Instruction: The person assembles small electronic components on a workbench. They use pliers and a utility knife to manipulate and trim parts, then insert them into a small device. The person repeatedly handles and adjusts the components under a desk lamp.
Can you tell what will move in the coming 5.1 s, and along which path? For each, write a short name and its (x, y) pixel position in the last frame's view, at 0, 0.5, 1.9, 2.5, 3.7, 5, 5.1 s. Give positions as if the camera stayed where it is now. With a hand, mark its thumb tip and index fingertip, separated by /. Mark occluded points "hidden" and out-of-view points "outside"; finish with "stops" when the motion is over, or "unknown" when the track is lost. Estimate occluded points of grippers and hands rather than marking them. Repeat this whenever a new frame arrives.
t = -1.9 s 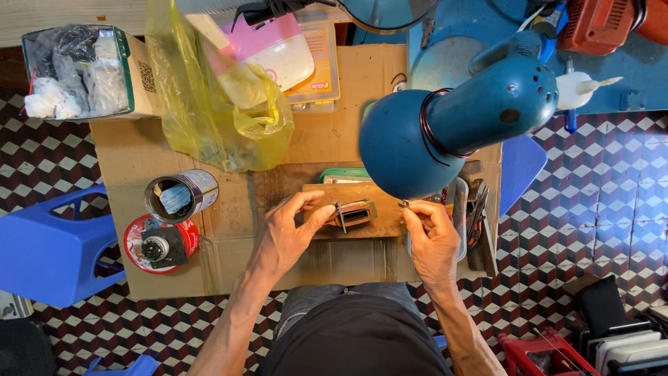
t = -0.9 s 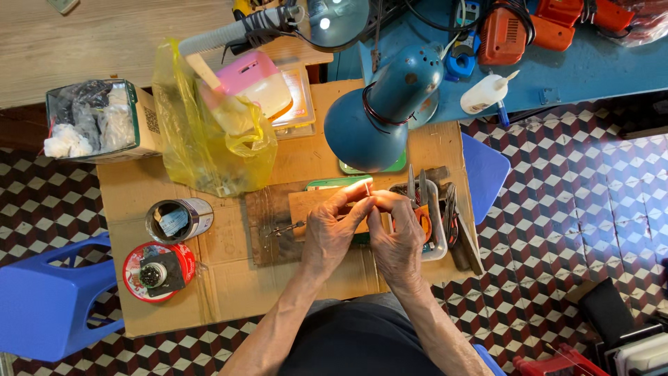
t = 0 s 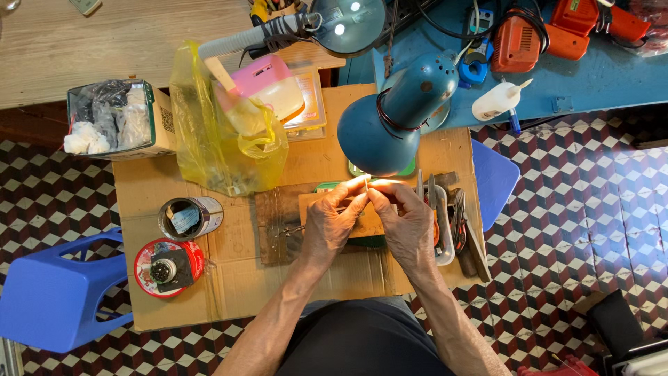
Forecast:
left hand: (366, 197)/(365, 177) (365, 195)/(365, 176) (370, 190)/(371, 176) (338, 181)/(338, 171) (324, 270)/(327, 265) (387, 237)/(387, 226) (388, 222)/(392, 210)
right hand: (372, 195)/(372, 187) (373, 192)/(375, 181) (385, 186)/(381, 176) (388, 179)/(381, 174) (398, 159)/(407, 149) (426, 174)/(431, 170) (428, 180)/(434, 175)

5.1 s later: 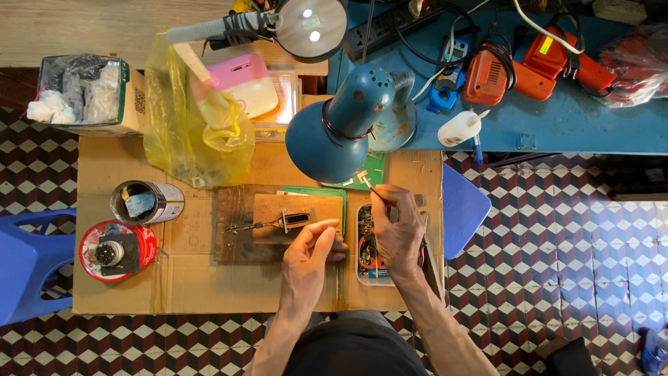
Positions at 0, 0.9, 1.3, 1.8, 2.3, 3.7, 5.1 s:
small flat notched metal plate: (364, 179) (332, 192) (332, 191) (330, 190) (330, 189) (328, 190) (331, 229)
left hand: (330, 232)/(338, 221) (334, 205)/(325, 187) (331, 204)/(327, 184) (329, 203)/(327, 184) (328, 203)/(325, 183) (327, 203)/(325, 183) (314, 223)/(324, 228)
right hand: (376, 196)/(381, 191) (347, 198)/(343, 191) (338, 188)/(336, 186) (336, 187)/(333, 185) (336, 187)/(334, 185) (336, 186)/(331, 190) (346, 214)/(340, 204)

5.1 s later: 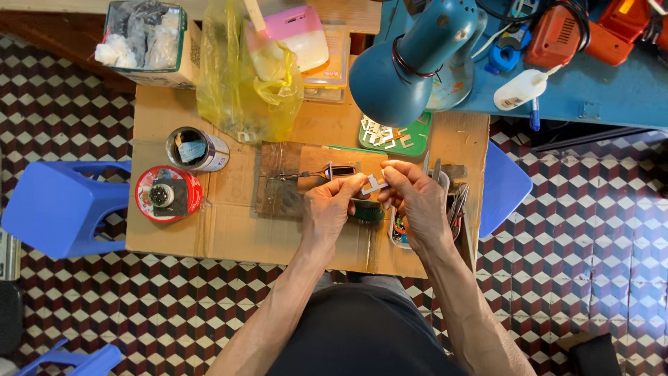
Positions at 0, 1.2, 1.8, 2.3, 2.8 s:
small flat notched metal plate: (374, 186) (365, 162) (369, 159) stops
left hand: (358, 177)/(367, 185) (355, 164)/(362, 162) (361, 161)/(370, 156) stops
right hand: (391, 172)/(384, 164) (372, 163)/(372, 155) (375, 158)/(377, 155) (371, 156)/(376, 151) (370, 157)/(374, 148)

